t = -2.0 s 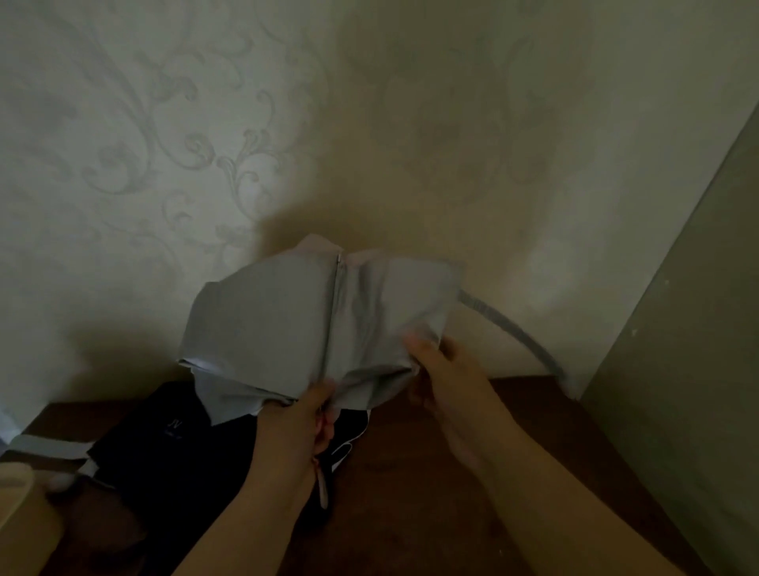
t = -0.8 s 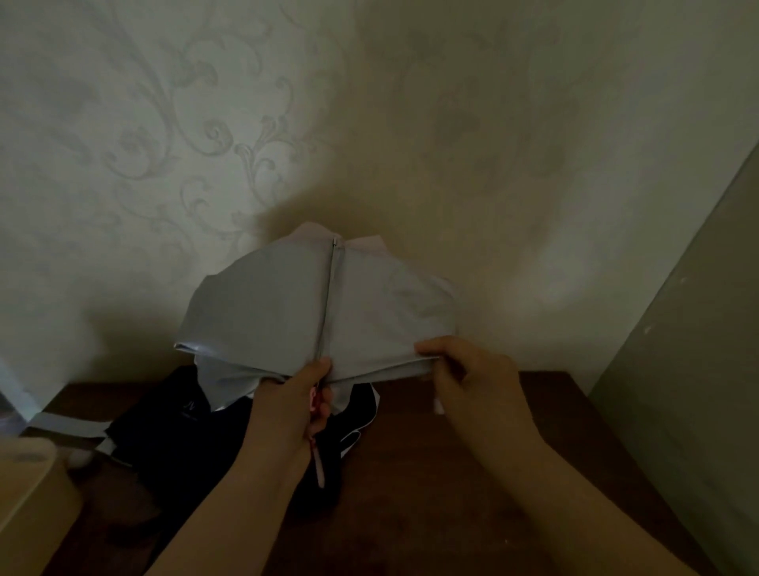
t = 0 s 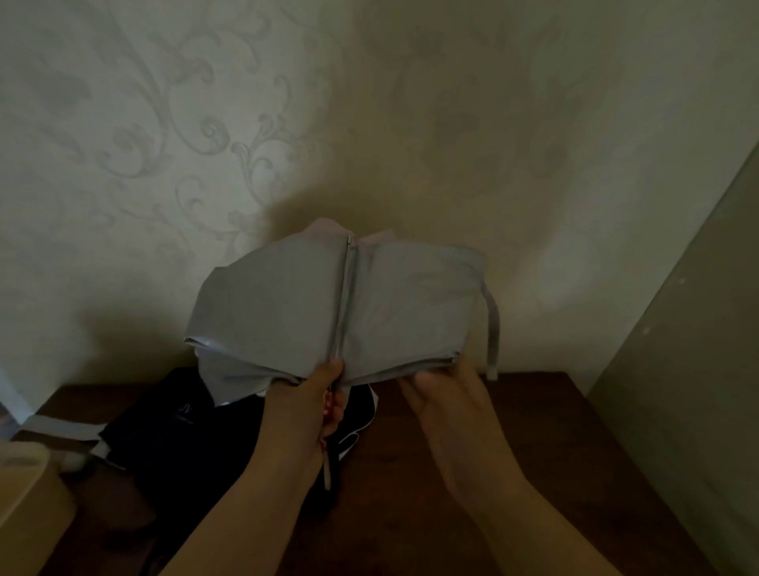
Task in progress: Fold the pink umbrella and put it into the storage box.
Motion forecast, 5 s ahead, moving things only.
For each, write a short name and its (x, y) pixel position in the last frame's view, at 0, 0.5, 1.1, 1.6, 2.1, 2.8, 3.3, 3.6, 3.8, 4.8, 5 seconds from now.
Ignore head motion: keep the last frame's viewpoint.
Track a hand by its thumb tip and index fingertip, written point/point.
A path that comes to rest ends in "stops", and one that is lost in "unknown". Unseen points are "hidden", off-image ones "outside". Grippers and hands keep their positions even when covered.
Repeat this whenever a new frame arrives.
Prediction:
pink folding umbrella with silver lining: (342, 311) (334, 317) (341, 313) (347, 318) (364, 325) (376, 329) (410, 325) (408, 324) (416, 329) (434, 305) (418, 305)
left hand: (338, 358)/(333, 379) (330, 363)/(323, 384) (337, 362)/(329, 390) (342, 370)/(333, 392) (324, 361)/(361, 411) (364, 376)/(382, 398) (381, 380)/(424, 419) (386, 380)/(429, 414) (390, 383)/(437, 422) (412, 357)/(427, 372) (400, 351)/(420, 367)
right hand: (398, 361)/(409, 327) (435, 337)/(416, 342) (452, 334)/(463, 346) (459, 310)/(442, 323) (306, 256)/(304, 275) (422, 315)/(426, 338) (437, 298)/(422, 332) (426, 282)/(438, 295) (405, 317)/(412, 309) (427, 286)/(438, 284) (455, 307)/(459, 290)

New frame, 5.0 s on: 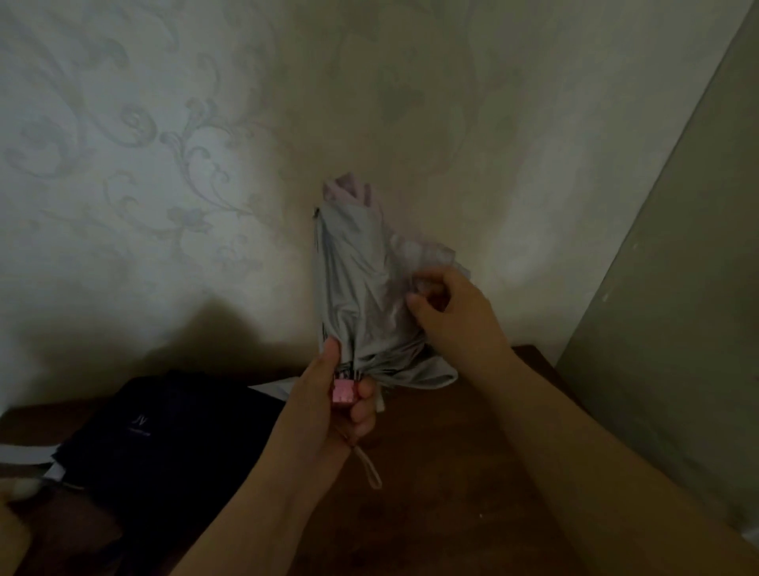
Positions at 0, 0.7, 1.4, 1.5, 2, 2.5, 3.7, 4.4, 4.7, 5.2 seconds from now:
pink folding umbrella with silver lining: (365, 291) (335, 293) (336, 294) (334, 291) (337, 286) (332, 300) (343, 309) (361, 323) (361, 320) (376, 335)
left hand: (345, 341)/(370, 354) (307, 342)/(346, 366) (319, 354)/(345, 360) (317, 349)/(342, 353) (318, 345)/(336, 338) (313, 350)/(310, 329) (329, 380)/(295, 326) (343, 389)/(298, 336) (346, 397)/(326, 339) (353, 391)/(329, 347)
right hand: (405, 290)/(410, 273) (340, 368)/(345, 310) (330, 360)/(343, 359) (333, 347)/(344, 354) (354, 347)/(363, 332) (422, 305)/(429, 280) (376, 245)/(375, 211) (392, 220)/(400, 225) (378, 213)/(400, 227) (381, 233)/(387, 235)

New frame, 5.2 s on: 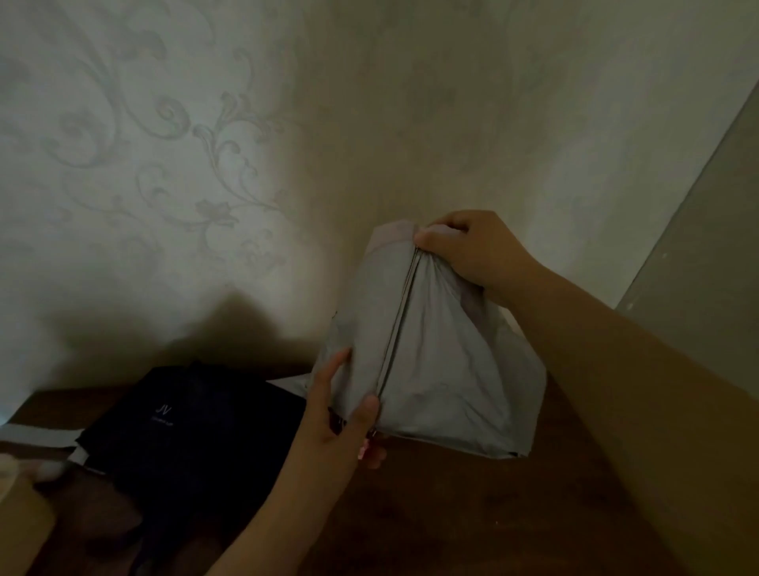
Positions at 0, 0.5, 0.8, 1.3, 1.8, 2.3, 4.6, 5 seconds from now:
pink folding umbrella with silver lining: (406, 336) (391, 324) (361, 304) (368, 311) (354, 309) (359, 315) (406, 338) (406, 330)
left hand: (383, 392)/(359, 347) (365, 376)/(343, 349) (343, 360)/(319, 331) (342, 371)/(311, 333) (330, 361)/(297, 335) (333, 362)/(306, 338) unknown
right hand: (413, 233)/(418, 235) (457, 216)/(498, 181) (490, 335)/(505, 346) (536, 310)/(501, 343) (443, 383)/(447, 366) (480, 353)/(501, 373) (339, 368)/(342, 314) (382, 335)/(360, 287)

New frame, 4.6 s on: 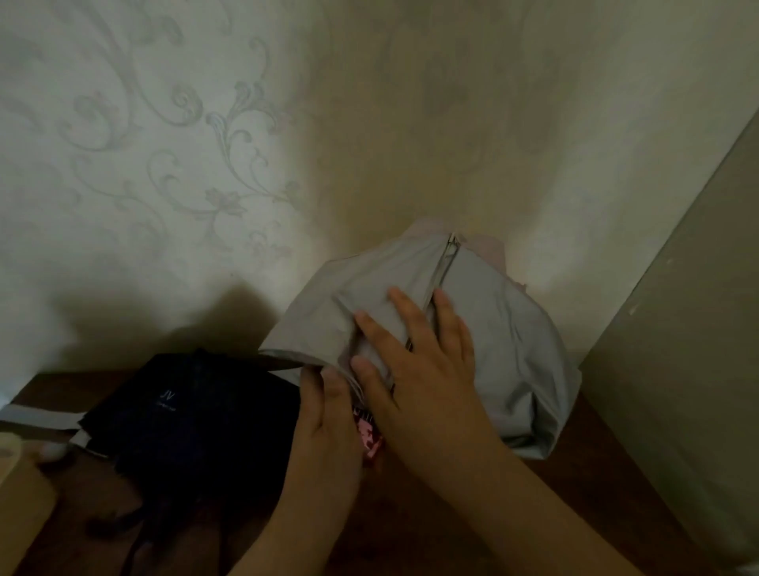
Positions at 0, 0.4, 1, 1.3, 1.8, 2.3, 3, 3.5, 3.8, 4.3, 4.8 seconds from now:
pink folding umbrella with silver lining: (415, 330) (416, 322) (438, 328) (391, 310) (383, 303) (359, 306) (350, 271) (359, 287) (335, 285) (349, 291) (354, 292)
right hand: (349, 356)/(352, 305) (393, 325)/(371, 279) (372, 313)/(356, 317) (462, 315)/(494, 260) (497, 312)/(478, 296) (435, 376)/(511, 250) (457, 354)/(509, 285) (522, 236)/(498, 229) (494, 299)/(478, 278) (471, 340)/(462, 276) (473, 336)/(459, 312)

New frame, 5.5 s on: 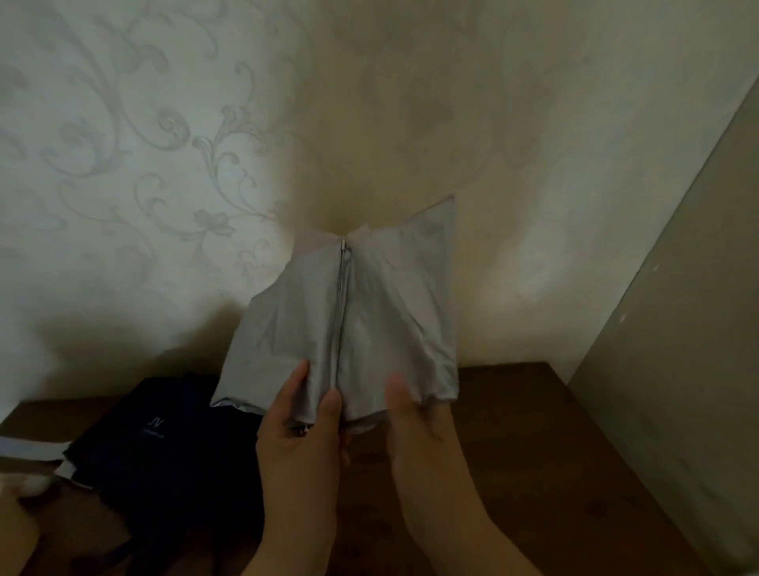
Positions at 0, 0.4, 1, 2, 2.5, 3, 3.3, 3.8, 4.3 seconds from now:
pink folding umbrella with silver lining: (342, 327) (355, 323) (383, 348) (388, 355) (376, 332) (386, 333) (406, 336) (415, 318) (401, 320)
left hand: (332, 385)/(309, 355) (336, 408)/(334, 382) (331, 413)/(292, 367) (338, 383)/(358, 369) (332, 375)/(342, 377) (353, 383)/(365, 379) (386, 393)/(394, 374) (411, 414)/(394, 347) (380, 386)/(387, 380)
right hand: (388, 382)/(403, 340) (301, 354)/(316, 296) (327, 399)/(302, 336) (409, 299)/(401, 257) (448, 385)/(455, 378) (355, 356)/(385, 349) (371, 347)/(392, 342) (387, 343)/(410, 339) (465, 294)/(501, 260)

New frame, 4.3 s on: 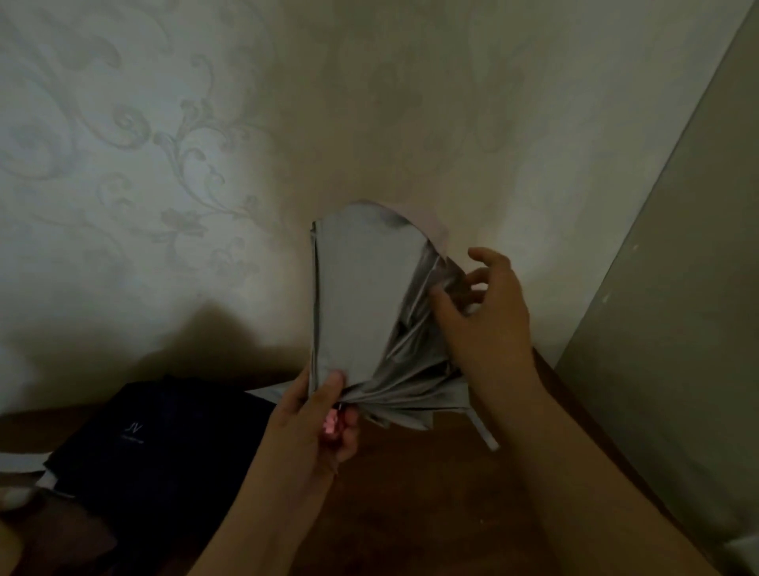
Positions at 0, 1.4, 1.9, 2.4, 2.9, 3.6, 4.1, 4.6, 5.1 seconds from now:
pink folding umbrella with silver lining: (368, 311) (359, 350) (336, 343) (316, 341) (302, 311) (314, 330) (307, 339) (302, 341) (295, 323)
left hand: (346, 379)/(356, 372) (294, 397)/(310, 383) (289, 387)/(308, 404) (285, 389)/(287, 368) (274, 370)/(248, 333) (275, 402)/(248, 365) (265, 411)/(248, 379) (269, 405)/(246, 365) (274, 388)/(243, 352)
right hand: (433, 281)/(468, 245) (449, 246)/(432, 260) (386, 377)/(383, 345) (365, 339)/(374, 332) (415, 322)/(442, 280) (442, 271)/(453, 238) (443, 248)/(430, 262) (454, 209)/(423, 245) (386, 354)/(383, 343)

